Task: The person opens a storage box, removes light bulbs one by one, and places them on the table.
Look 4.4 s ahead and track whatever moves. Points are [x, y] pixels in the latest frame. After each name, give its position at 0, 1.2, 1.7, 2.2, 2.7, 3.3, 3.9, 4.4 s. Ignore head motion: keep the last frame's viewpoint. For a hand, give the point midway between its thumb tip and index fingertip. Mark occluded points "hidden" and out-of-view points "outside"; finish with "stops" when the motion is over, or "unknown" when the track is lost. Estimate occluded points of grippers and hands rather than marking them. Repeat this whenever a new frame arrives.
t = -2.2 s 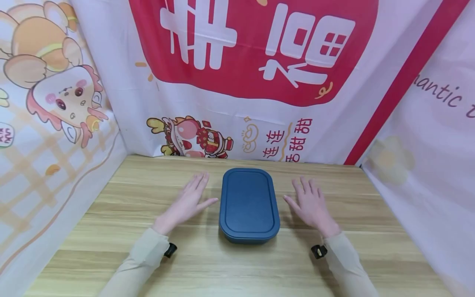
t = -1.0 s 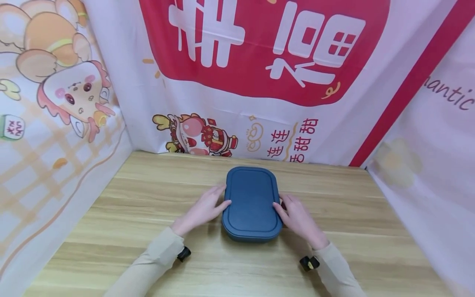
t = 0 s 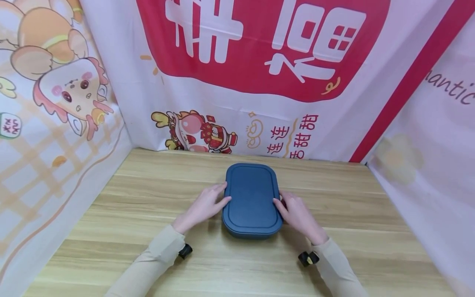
dark blue box lid: [252, 198] [241, 193] [227, 196] [214, 198] [199, 198] [180, 199] [165, 204] [161, 205]
left hand: [226, 190] [214, 185] [202, 186] [188, 189] [174, 188] [155, 188] [142, 196] [138, 196]
right hand: [271, 197] [262, 189] [249, 199] [236, 199] [222, 196] [204, 199] [188, 207] [183, 212]

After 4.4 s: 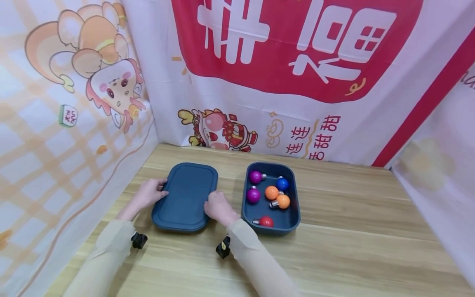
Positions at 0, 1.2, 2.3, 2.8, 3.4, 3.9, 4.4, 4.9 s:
left hand: [165, 186] [161, 183] [162, 186] [164, 180] [191, 172] [217, 174] [236, 183] [244, 192]
right hand: [205, 204] [199, 201] [199, 202] [199, 195] [225, 169] [248, 172] [263, 177] [266, 191]

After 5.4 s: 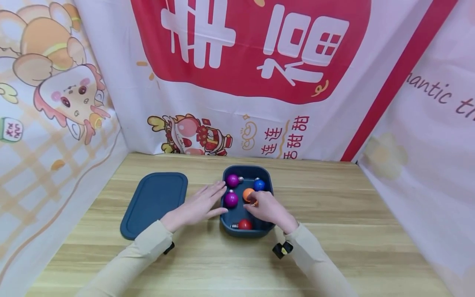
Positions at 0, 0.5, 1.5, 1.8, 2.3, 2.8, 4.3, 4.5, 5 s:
red light bulb: [244, 225] [244, 225] [244, 224] [244, 223] [251, 213] [262, 199] [301, 187] [304, 188] [305, 191]
right hand: [242, 204] [240, 211] [238, 224] [239, 223] [247, 211] [258, 197] [298, 184] [300, 186] [302, 188]

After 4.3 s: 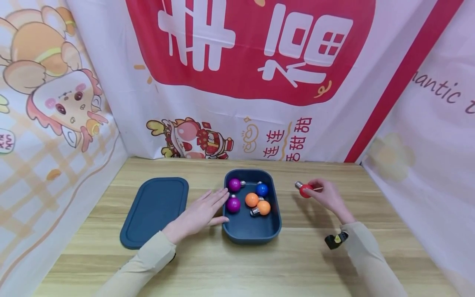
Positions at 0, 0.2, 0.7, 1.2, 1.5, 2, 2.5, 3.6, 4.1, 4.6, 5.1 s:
red light bulb: [305, 191] [307, 192] [309, 194] [308, 197] [308, 196] [308, 198] [306, 200] stops
right hand: [302, 187] [304, 189] [306, 192] [305, 194] [304, 194] [305, 194] [305, 193] [301, 194] [303, 189] [295, 185] [280, 186]

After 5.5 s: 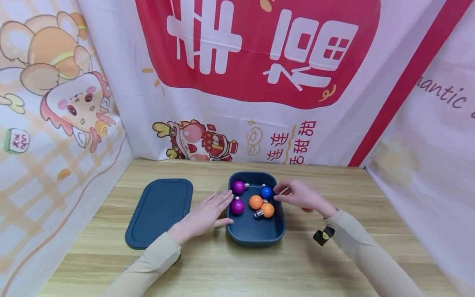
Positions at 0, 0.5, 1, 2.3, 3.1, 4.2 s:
orange light bulb: [266, 210] [266, 210] [266, 211] [263, 212] [272, 197] [301, 186]
right hand: [270, 195] [261, 202] [260, 207] [256, 211] [266, 196] [295, 186]

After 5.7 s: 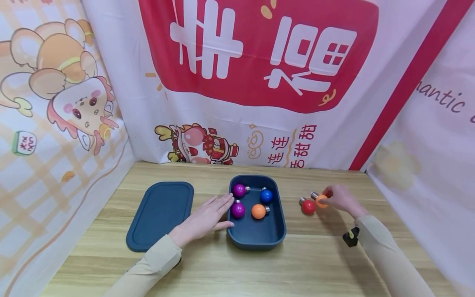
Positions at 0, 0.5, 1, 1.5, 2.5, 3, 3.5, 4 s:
right hand: [316, 201] [317, 204] [317, 204] [318, 203] [317, 199] [311, 193] [298, 191] [288, 192]

